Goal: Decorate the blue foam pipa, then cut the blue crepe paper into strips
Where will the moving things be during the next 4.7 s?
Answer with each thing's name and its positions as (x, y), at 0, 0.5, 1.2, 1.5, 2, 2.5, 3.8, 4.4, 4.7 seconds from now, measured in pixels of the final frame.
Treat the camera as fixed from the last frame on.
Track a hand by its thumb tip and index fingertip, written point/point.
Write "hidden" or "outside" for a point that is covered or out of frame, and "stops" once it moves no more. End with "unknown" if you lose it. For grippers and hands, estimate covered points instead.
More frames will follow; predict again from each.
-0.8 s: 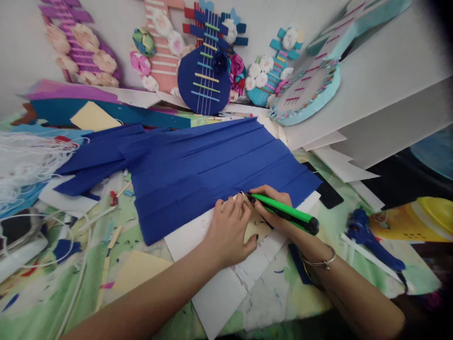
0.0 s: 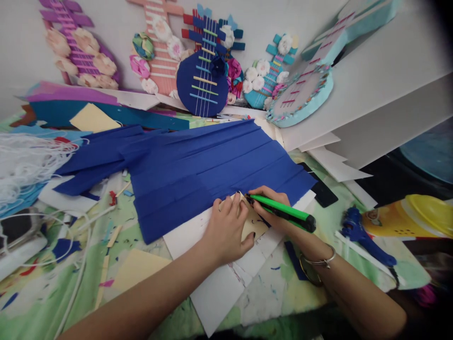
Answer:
green marker pen: (282, 210) (285, 212) (287, 217) (289, 219) (289, 222) (308, 217) (290, 222) (293, 224) (292, 225)
right hand: (255, 202)/(250, 195) (257, 204)/(252, 197) (260, 209)/(254, 201) (261, 210)/(255, 201) (261, 211)/(256, 202) (271, 205)/(271, 195) (260, 211)/(256, 205) (263, 212)/(259, 206) (263, 214)/(259, 207)

